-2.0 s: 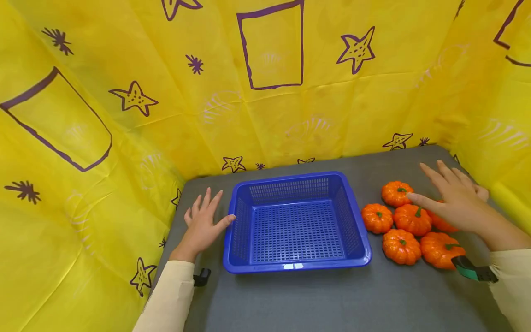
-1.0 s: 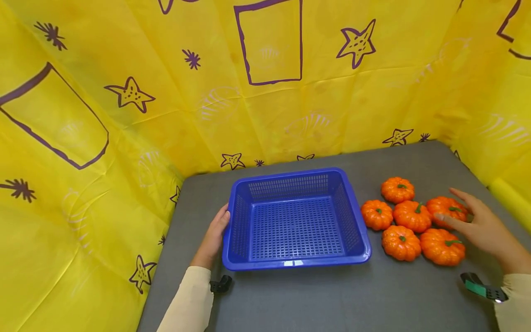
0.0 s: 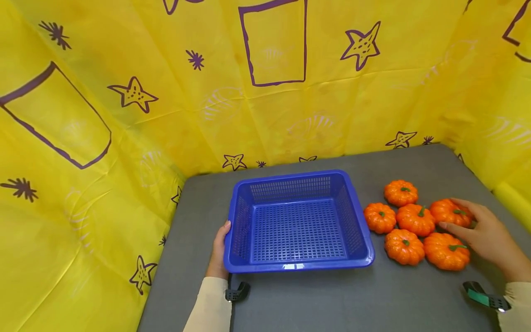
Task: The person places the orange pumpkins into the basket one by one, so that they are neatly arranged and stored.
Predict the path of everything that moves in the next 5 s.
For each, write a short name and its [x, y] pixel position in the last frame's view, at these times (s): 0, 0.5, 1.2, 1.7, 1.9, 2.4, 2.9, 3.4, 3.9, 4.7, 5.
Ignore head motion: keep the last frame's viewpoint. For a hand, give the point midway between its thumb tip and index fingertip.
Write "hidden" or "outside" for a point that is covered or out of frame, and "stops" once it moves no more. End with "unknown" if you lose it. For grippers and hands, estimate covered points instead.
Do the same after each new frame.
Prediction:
small orange pumpkin: [450, 214] [452, 205] [437, 193] [402, 183] [391, 183] [359, 181] [334, 184] [312, 187] [297, 191] [272, 193] [265, 192]
right hand: [448, 211] [450, 203] [436, 193] [402, 185] [390, 184] [358, 183] [332, 185] [309, 191] [291, 194] [266, 196] [258, 194]

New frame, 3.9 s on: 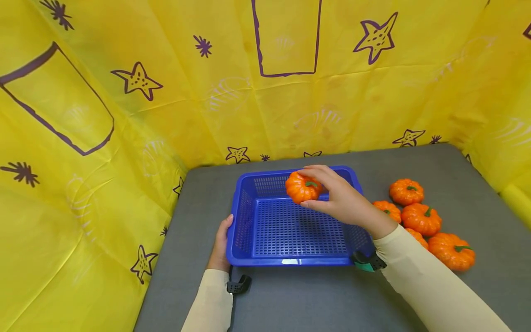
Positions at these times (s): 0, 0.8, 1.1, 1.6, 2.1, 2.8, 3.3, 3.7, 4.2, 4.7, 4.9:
small orange pumpkin: [304, 187] [278, 188] [271, 186] [262, 184] [263, 192] [264, 203] stops
right hand: [297, 190] [271, 190] [263, 189] [256, 184] [256, 192] [258, 203] [258, 205] [259, 203] [262, 200] [261, 191] [262, 188]

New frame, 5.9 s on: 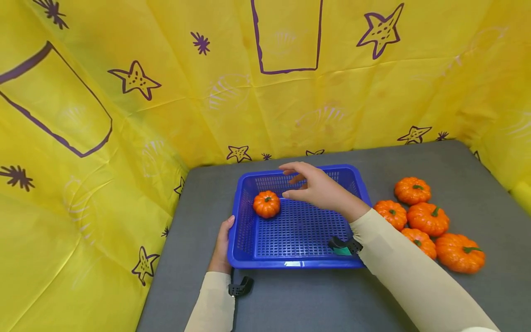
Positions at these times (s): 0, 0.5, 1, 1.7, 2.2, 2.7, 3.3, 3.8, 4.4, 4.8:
right hand: [278, 181] [293, 178] [309, 176] [328, 176] [339, 177] [354, 178] [371, 184] [389, 191] [421, 198] [436, 201]

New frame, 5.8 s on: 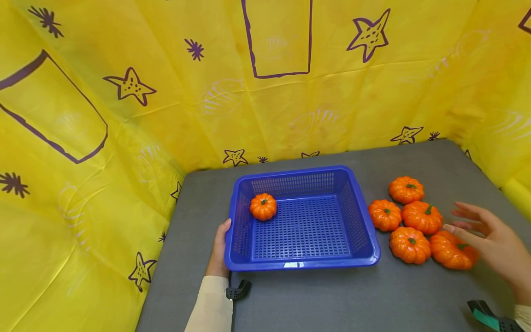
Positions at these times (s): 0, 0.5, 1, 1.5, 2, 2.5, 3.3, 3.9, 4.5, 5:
small orange pumpkin: [453, 250] [453, 250] [453, 250] [452, 250] [456, 247] [456, 242] [431, 221] [406, 214] [384, 213] [370, 213]
right hand: [450, 216] [448, 228] [449, 237] [447, 241] [452, 238] [455, 231] [436, 215] [415, 213] [395, 213] [380, 216]

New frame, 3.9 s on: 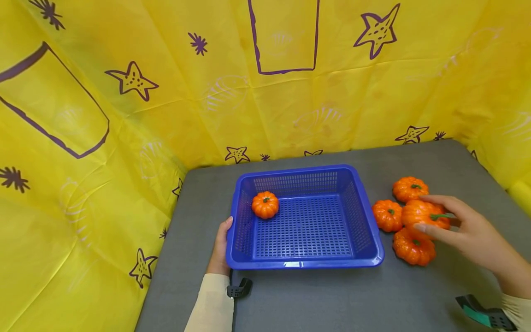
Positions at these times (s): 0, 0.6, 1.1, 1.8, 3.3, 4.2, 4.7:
small orange pumpkin: [426, 219] [404, 219] [390, 219] [359, 225] [309, 229] [280, 232] [266, 236]
right hand: [421, 214] [400, 214] [384, 216] [351, 223] [297, 230] [264, 232] [251, 235]

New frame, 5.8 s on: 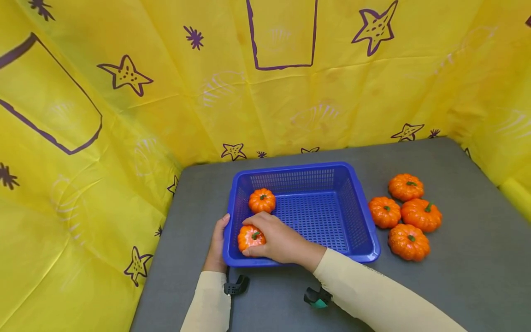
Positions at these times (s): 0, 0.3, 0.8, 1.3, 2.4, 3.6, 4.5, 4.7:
right hand: [240, 240] [242, 240] [246, 240] [247, 241] [248, 233] [256, 222] [275, 210] [280, 207]

